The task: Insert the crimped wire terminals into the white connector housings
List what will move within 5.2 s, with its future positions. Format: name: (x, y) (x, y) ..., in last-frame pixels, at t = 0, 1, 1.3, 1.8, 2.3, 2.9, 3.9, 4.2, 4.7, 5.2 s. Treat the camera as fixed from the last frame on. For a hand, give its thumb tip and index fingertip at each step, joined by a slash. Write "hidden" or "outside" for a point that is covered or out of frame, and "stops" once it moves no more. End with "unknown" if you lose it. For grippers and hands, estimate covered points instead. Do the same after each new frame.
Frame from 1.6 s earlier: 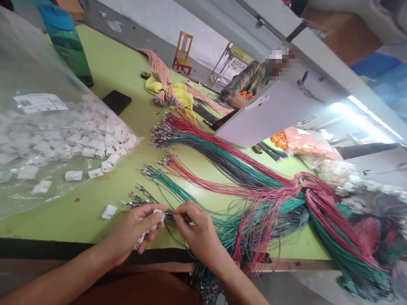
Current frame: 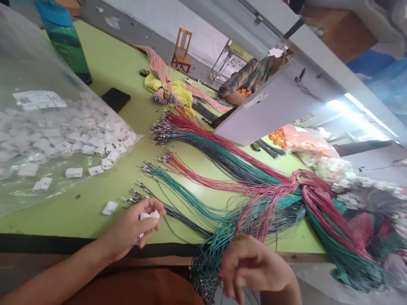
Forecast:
black wire with crimped terminal: hidden (174, 212) (176, 211) (174, 215) (169, 216) (192, 204) (179, 214) (178, 213) (168, 217) (168, 216)
left hand: (159, 218)/(161, 213) (163, 212)/(163, 210) (161, 205)/(161, 205) (161, 208)/(162, 207) stops
right hand: (230, 272)/(224, 283) (176, 213)/(173, 216) (180, 210)/(176, 211) (179, 215)/(175, 223) (171, 218)/(166, 227) (194, 202)/(190, 206) (185, 214)/(182, 221) (183, 211)/(180, 218) (172, 215)/(167, 223) (171, 214)/(165, 223)

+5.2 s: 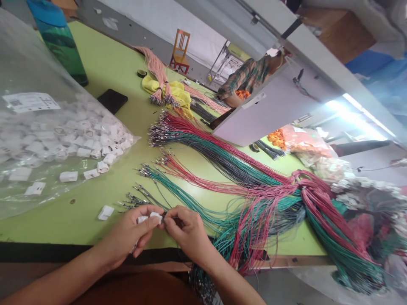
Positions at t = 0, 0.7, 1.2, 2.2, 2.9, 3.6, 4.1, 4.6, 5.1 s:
white connector housing: (156, 218) (156, 218) (155, 217) (165, 200) (165, 198) (163, 198) (161, 205) (160, 201) (162, 198)
white connector housing: (142, 219) (143, 220) (142, 219) (152, 200) (153, 199) (151, 200) (149, 210) (147, 204) (147, 194)
white connector housing: hidden hidden hidden (144, 224) hidden hidden hidden hidden (139, 213)
black wire with crimped terminal: (165, 220) (166, 219) (164, 218) (173, 201) (172, 199) (173, 200) (175, 203) stops
left hand: (160, 214)/(161, 214) (162, 214)/(162, 214) (161, 213)/(160, 213) (170, 196)/(166, 199) (171, 194)/(167, 197) (166, 198)/(165, 195) (158, 205)/(163, 205) (161, 202)/(160, 197) (163, 194)/(164, 198)
right hand: (169, 218)/(163, 227) (169, 217)/(162, 227) (167, 217)/(163, 226) (175, 200)/(174, 206) (175, 198)/(174, 204) (175, 199)/(175, 205) (179, 207)/(175, 210) (183, 205)/(182, 208) (184, 203)/(183, 208)

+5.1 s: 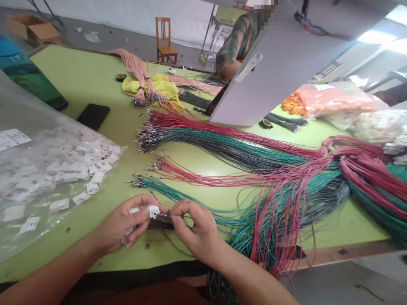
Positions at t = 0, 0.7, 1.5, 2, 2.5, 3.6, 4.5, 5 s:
black wire with crimped terminal: (169, 214) (169, 215) (164, 216) (162, 216) (164, 211) (162, 214) (184, 191) (178, 202)
right hand: (176, 214)/(175, 221) (175, 215)/(175, 221) (167, 215)/(165, 220) (165, 214)/(162, 221) (169, 210)/(168, 217) (165, 213)/(163, 220) (185, 192)/(186, 194) (181, 202)/(178, 203)

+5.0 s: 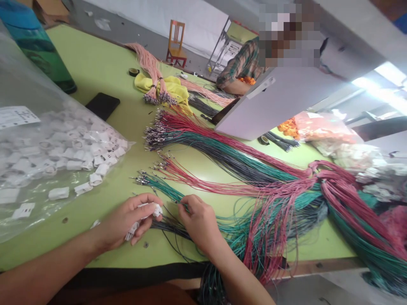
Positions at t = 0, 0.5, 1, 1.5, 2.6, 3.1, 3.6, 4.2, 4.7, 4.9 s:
white connector housing: (156, 209) (157, 210) (158, 211) (158, 212) (158, 215) (159, 214) (155, 210) (154, 221) stops
white connector housing: (144, 206) (142, 207) (143, 207) (143, 208) (145, 210) (145, 208) (141, 205) (144, 214) (144, 217) (143, 218)
black wire with crimped terminal: (180, 203) (185, 199) (175, 209) (175, 209) (166, 214) (167, 213) (184, 203) (185, 199) stops
left hand: (158, 204)/(160, 205) (160, 204)/(160, 206) (160, 205)/(162, 206) (160, 204)/(161, 207) (161, 209)/(159, 213) (160, 208)/(159, 211) (155, 202)/(157, 206) (152, 213)/(154, 216) (153, 218)/(154, 218) (154, 220)/(160, 216)
right hand: (183, 204)/(180, 205) (190, 202)/(188, 204) (176, 210)/(174, 215) (179, 210)/(174, 213) (169, 214)/(167, 221) (168, 213)/(167, 220) (188, 202)/(185, 209) (188, 201)/(186, 206) (187, 198)/(186, 203) (186, 198)/(185, 203)

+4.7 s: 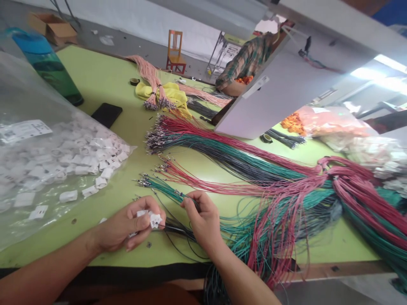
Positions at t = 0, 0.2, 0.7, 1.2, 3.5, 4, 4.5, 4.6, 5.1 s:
white connector housing: (155, 220) (155, 219) (156, 219) (157, 214) hidden hidden (158, 207) (160, 209) (156, 224)
white connector housing: (142, 213) (141, 214) (140, 222) (139, 215) (99, 199) stops
thin white-handled pick tool: hidden hidden hidden hidden hidden hidden (284, 214) (267, 214) (259, 236)
right hand: (187, 198)/(186, 203) (185, 197)/(185, 203) (185, 198)/(185, 203) (190, 196)/(188, 189) (310, 24)/outside outside (267, 209)/(257, 209) (252, 207)/(246, 210) (232, 226)/(224, 227)

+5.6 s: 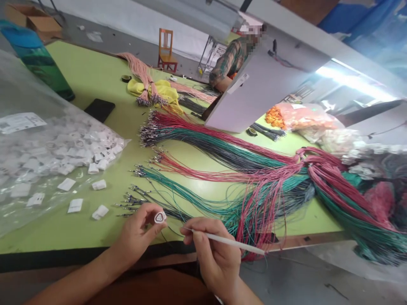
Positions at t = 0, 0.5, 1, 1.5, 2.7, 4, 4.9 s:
thin white-handled pick tool: (223, 240) (205, 243) (203, 241) (199, 250) (194, 252) (224, 230) (209, 260)
right hand: (198, 230)/(191, 229) (181, 234)/(175, 233) (180, 232)/(176, 232) (175, 234)/(170, 231) (173, 234)/(170, 232) (202, 222)/(192, 223) (184, 241)/(183, 238)

